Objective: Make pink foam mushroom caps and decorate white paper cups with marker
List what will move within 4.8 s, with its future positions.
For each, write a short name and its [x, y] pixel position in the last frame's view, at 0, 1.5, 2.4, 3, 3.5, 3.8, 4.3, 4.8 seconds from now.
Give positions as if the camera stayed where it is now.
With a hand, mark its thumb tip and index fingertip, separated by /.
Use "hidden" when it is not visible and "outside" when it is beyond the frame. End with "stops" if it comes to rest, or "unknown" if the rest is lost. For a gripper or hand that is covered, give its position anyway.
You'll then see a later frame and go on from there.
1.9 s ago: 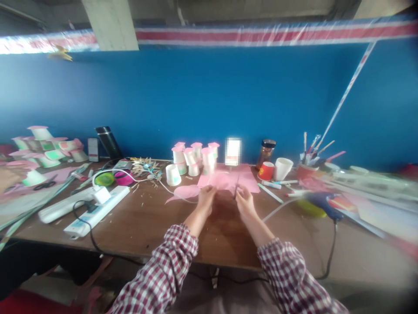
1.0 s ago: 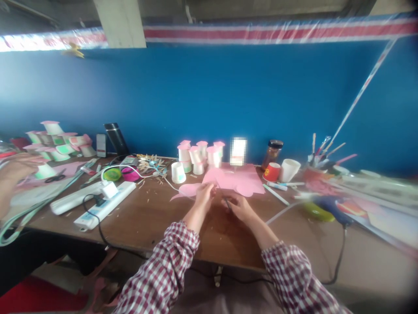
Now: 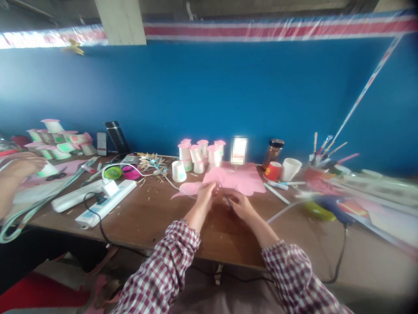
scissors: [227, 199] [228, 199] [254, 189] [248, 191] [244, 188] [231, 197] stops
pink foam circle: [212, 179] [213, 179] [227, 181] [238, 183] [225, 179] [214, 176] stops
right hand: [224, 199]/[222, 195] [224, 198]/[222, 194] [251, 182]/[248, 184] [245, 186]/[248, 183] [240, 187]/[241, 185] [228, 196]/[226, 197] [227, 197]/[225, 199] [227, 198]/[225, 201]

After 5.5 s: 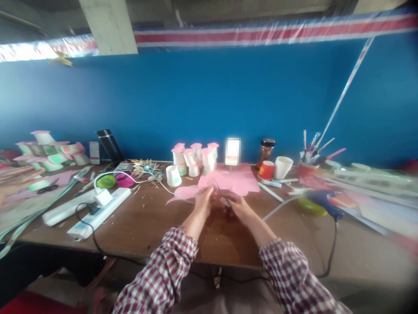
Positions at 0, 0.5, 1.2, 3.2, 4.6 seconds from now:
scissors: [225, 200] [225, 200] [226, 200] [226, 201] [244, 190]
pink foam circle: [208, 182] [208, 183] [208, 182] hidden [195, 190]
right hand: [221, 198]/[219, 198] [220, 198]/[219, 197] [221, 199]/[219, 197] [222, 199]/[219, 197] [240, 184]/[238, 187]

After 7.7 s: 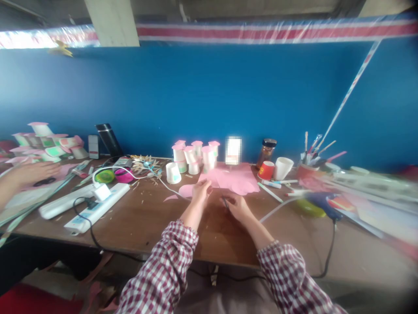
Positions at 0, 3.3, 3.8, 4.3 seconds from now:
scissors: [225, 201] [238, 190] stops
pink foam circle: [210, 179] [228, 181] [195, 187] hidden
left hand: [213, 179]/[209, 180] [227, 177]/[227, 176] [198, 183]/[198, 182] unknown
right hand: [220, 200]/[219, 198] [235, 187]/[235, 185] [232, 186]/[232, 186] [231, 188]/[230, 188]

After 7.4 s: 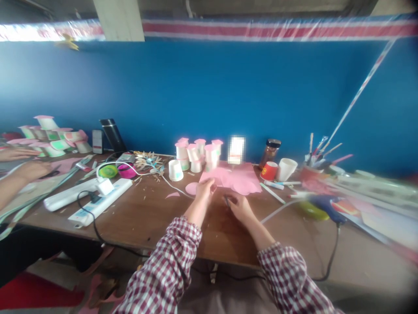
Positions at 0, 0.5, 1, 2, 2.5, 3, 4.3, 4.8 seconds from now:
scissors: [227, 201] [227, 201] [227, 200] [228, 200] [228, 201] [247, 190] [226, 198] [225, 202]
pink foam circle: [214, 177] [215, 177] [215, 177] [216, 178] [214, 176] [227, 180] [213, 169] [213, 174]
pink foam circle: [192, 188] [192, 188] [192, 188] [192, 188] [192, 188] [192, 188] [212, 169] [213, 174]
left hand: [216, 177]/[212, 178] [216, 177]/[212, 178] [216, 177]/[213, 179] [218, 180]/[215, 181] [214, 178]/[210, 178] [228, 185]/[228, 187] [210, 172]/[206, 171] [210, 175]/[205, 174]
right hand: [222, 198]/[222, 196] [222, 198]/[222, 196] [224, 199]/[222, 196] [224, 199]/[222, 196] [223, 198]/[223, 198] [246, 183]/[243, 187] [223, 198]/[223, 196] [221, 201]/[221, 198]

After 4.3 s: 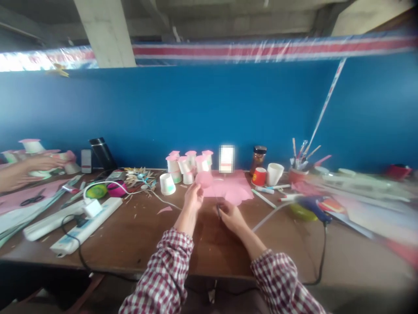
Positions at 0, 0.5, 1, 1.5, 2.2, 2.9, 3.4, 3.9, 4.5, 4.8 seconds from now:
pink foam circle: [204, 180] [205, 184] [206, 186] [207, 187] [207, 187] [207, 187] stops
pink foam circle: [204, 180] [206, 184] [206, 185] [207, 187] [207, 187] [208, 187] [210, 187] stops

